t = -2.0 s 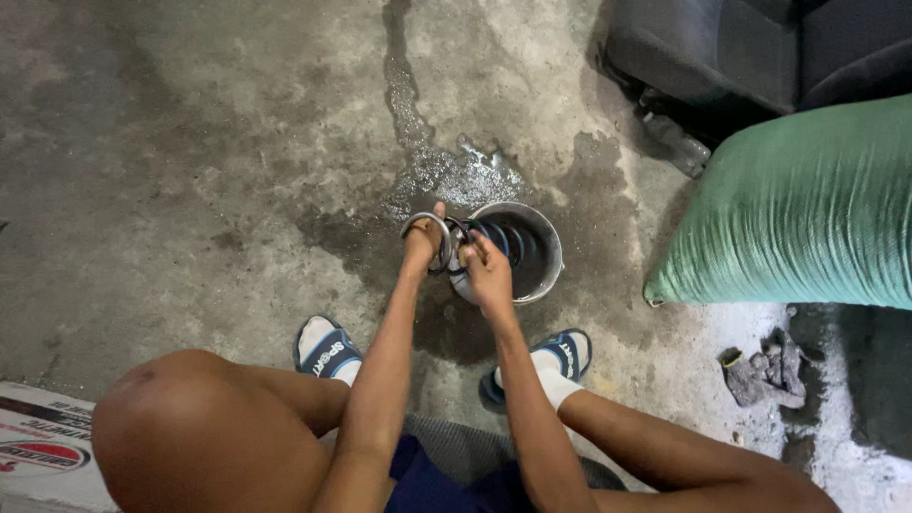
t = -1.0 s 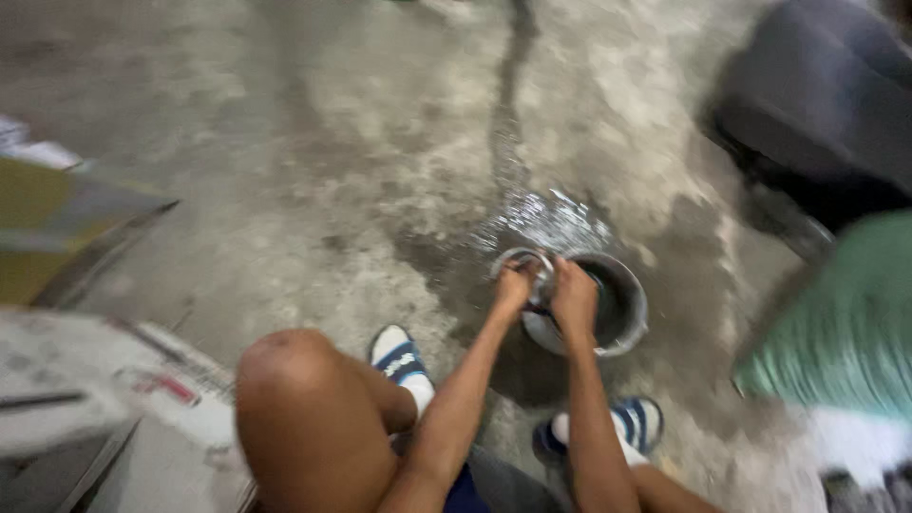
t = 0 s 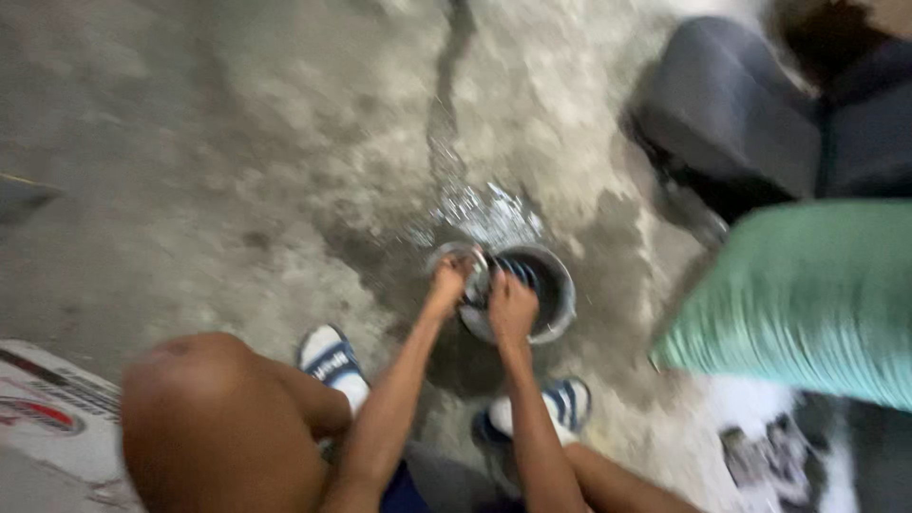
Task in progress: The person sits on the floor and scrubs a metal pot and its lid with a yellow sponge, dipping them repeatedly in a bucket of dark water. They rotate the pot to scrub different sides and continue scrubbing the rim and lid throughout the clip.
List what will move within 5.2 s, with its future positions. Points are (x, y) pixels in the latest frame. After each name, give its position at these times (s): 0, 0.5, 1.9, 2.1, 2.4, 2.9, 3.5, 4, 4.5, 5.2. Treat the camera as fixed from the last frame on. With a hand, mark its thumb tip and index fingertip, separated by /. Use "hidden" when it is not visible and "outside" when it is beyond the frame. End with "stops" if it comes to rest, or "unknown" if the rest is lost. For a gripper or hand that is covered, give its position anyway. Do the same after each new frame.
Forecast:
right hand: (498, 272)/(498, 286) (493, 257)/(492, 269) (471, 247)/(478, 258) (475, 234)/(481, 242) (531, 308)/(530, 308) (514, 243)/(509, 258) (531, 307)/(534, 308) (499, 261)/(496, 253) (508, 274)/(517, 257) (497, 274)/(503, 267)

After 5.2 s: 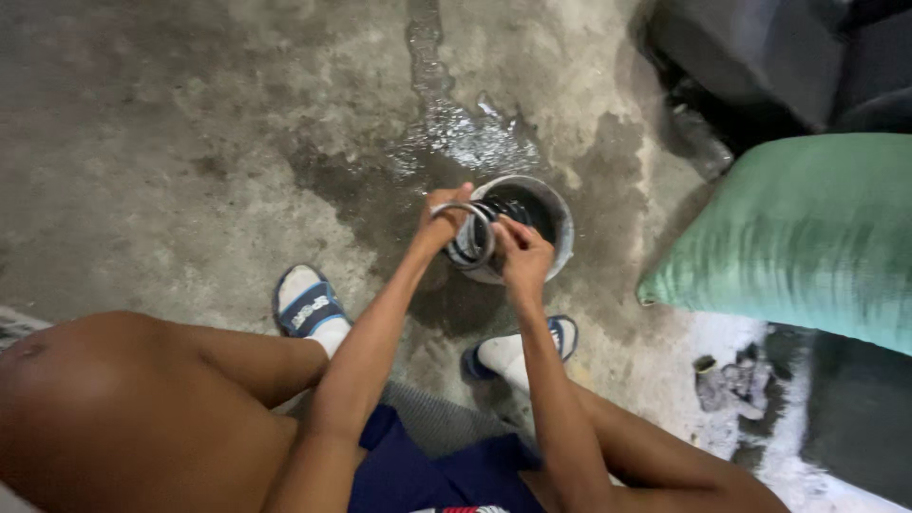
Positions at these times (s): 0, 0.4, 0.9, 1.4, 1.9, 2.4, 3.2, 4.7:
black metal coil spring: (476, 232) (476, 235) (473, 226) (473, 237) (469, 250) (471, 251) (478, 254) (514, 253)
left hand: (476, 177)/(465, 205) (475, 180)/(462, 205) (451, 170)/(465, 189) (441, 188)/(448, 223) (454, 199)/(453, 226) (453, 201)/(456, 229) (464, 213)/(465, 209) (483, 218)/(483, 248)
right hand: (495, 216)/(501, 207) (501, 218)/(501, 207) (487, 203)/(488, 201) (489, 229)/(492, 216) (480, 217)/(490, 223) (484, 231)/(494, 234) (484, 246)/(490, 245) (540, 270)/(540, 265)

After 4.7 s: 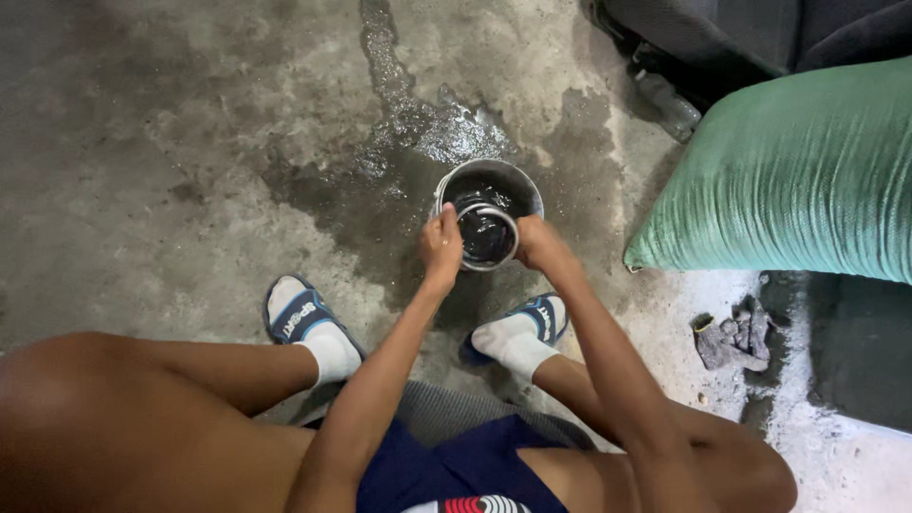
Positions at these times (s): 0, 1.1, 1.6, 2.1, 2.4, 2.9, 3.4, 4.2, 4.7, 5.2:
black metal coil spring: (483, 232) (485, 212) (482, 201) (480, 205) (476, 208) (472, 209) (458, 210) (459, 216) (462, 218) (466, 219)
small yellow sponge: hidden (484, 191) (478, 186) (472, 180) (477, 188) (468, 186) (462, 191) (485, 227) (457, 202) (448, 195)
left hand: (447, 202)/(453, 232) (440, 172)/(453, 193) (443, 159)/(456, 179) (445, 156)/(453, 177) (443, 159)/(452, 180) (440, 160)/(448, 182) (439, 158)/(450, 178) (436, 163)/(438, 185) (419, 189)/(436, 185) (405, 188)/(429, 189)
right hand: (512, 245)/(511, 241) (486, 181)/(485, 176) (509, 178)/(508, 176) (475, 165)/(475, 164) (479, 174)/(482, 172) (468, 173)/(469, 171) (473, 182)/(472, 182) (483, 214)/(482, 212) (458, 187)/(460, 183) (440, 183)/(447, 183)

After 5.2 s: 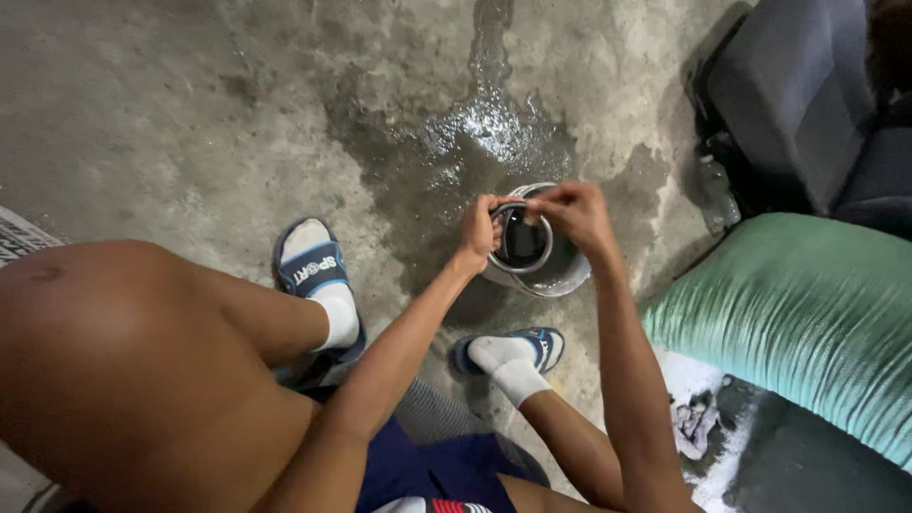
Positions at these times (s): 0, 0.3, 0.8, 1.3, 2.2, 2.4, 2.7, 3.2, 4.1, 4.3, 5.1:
black metal coil spring: (522, 238) (517, 240) (517, 238) (514, 237) (517, 236) (521, 234) (524, 240) (524, 240) (524, 240) (524, 240) (542, 245)
small yellow sponge: (532, 217) (525, 212) hidden hidden hidden (604, 294) (674, 337) (674, 364) (650, 355) (650, 351) (644, 355)
left hand: (489, 190)/(513, 202) (482, 186)/(511, 200) (479, 183)/(502, 203) (475, 176)/(497, 192) (497, 180)/(518, 203) (515, 179)/(518, 192) (658, 282)/(641, 282) (589, 273)/(581, 268) (554, 184)/(537, 186) (634, 259)/(639, 257) (568, 214)/(543, 228)
right hand: (529, 203)/(534, 204) (523, 201)/(530, 198) (501, 205)/(512, 200) (494, 210)/(496, 201) (558, 230)/(558, 228) (616, 287)/(612, 281) (694, 339)/(680, 330) (699, 368)/(687, 358) (671, 355)/(658, 347) stops

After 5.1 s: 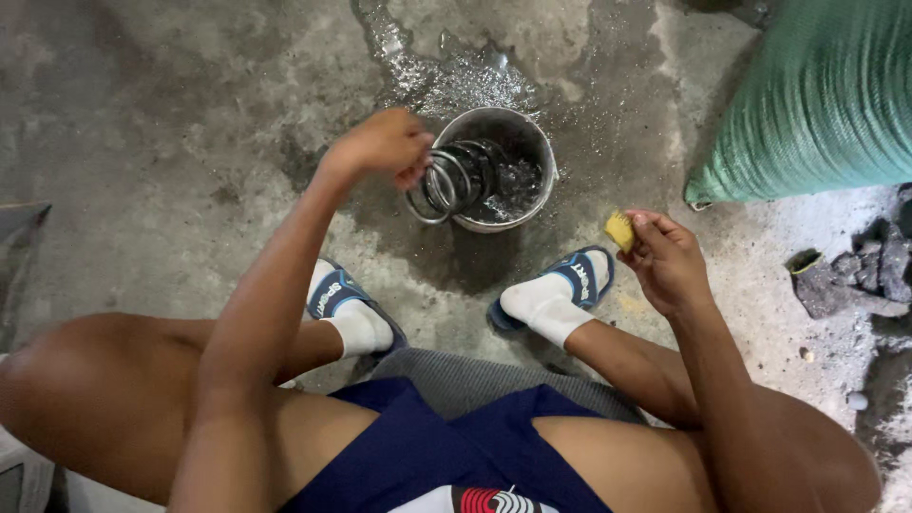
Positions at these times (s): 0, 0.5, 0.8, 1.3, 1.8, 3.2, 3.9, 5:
black metal coil spring: (453, 180) (452, 179) (451, 180) (450, 181) (450, 181) (422, 171) (417, 165) (425, 155)
small yellow sponge: (620, 229) (617, 232) (619, 237) (521, 221) hidden (419, 153) (407, 168) (409, 165)
left hand: (433, 139)/(422, 166) (399, 172)/(397, 162) (420, 178)/(415, 191) (350, 129)/(387, 133) (317, 148)/(330, 148) (405, 150)/(414, 143) (397, 151)/(398, 136) (400, 155)/(404, 144)
right hand: (643, 220)/(630, 217) (639, 221)/(626, 220) (642, 227)/(629, 226) (530, 218)/(523, 206) (487, 209)/(490, 201) (429, 141)/(423, 165) (428, 127)/(422, 151) (436, 114)/(431, 138)

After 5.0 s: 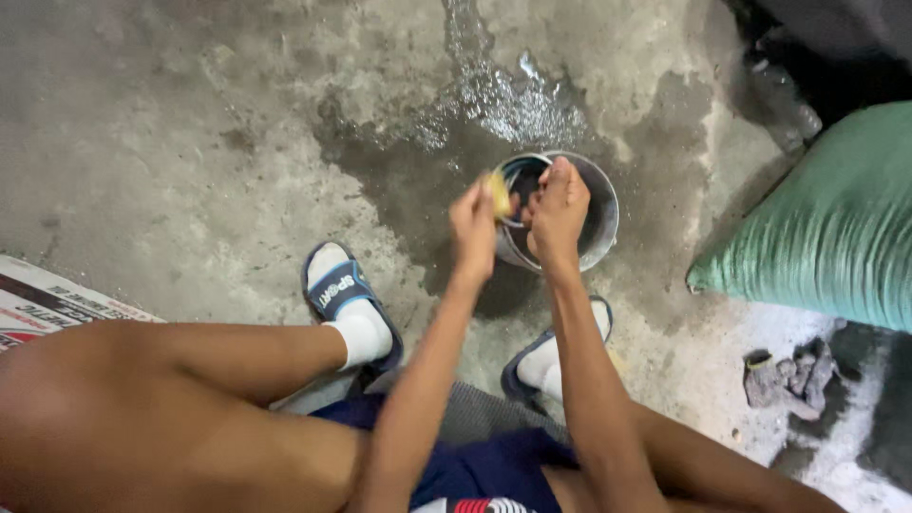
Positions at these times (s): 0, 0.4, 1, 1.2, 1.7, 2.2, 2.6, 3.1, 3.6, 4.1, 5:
black metal coil spring: (526, 194) (552, 188) (568, 211) (574, 203) (570, 206) (569, 203) (574, 200) (571, 216) (580, 247) (585, 253) (592, 249)
small yellow sponge: (496, 194) (512, 197) (547, 204) (568, 174) (538, 186) (527, 231) (568, 179) (511, 183) (555, 197) (605, 213) (592, 228)
left hand: (493, 182)/(496, 169) (512, 175)/(522, 171) (547, 188)/(543, 176) (572, 159)/(572, 152) (551, 159)/(551, 148) (534, 212)/(535, 204) (592, 159)/(590, 151) (519, 153)/(514, 146) (539, 202)/(541, 205) (619, 196)/(610, 188) (604, 206)/(589, 205)
right hand: (564, 164)/(546, 184) (602, 158)/(580, 181) (621, 187)/(600, 207) (637, 179)/(611, 197) (632, 179)/(607, 199) (633, 181)/(609, 200) (638, 175)/(614, 195) (663, 209)/(633, 206) (687, 226)/(648, 229) (677, 234)/(643, 236) (637, 228)/(629, 248)

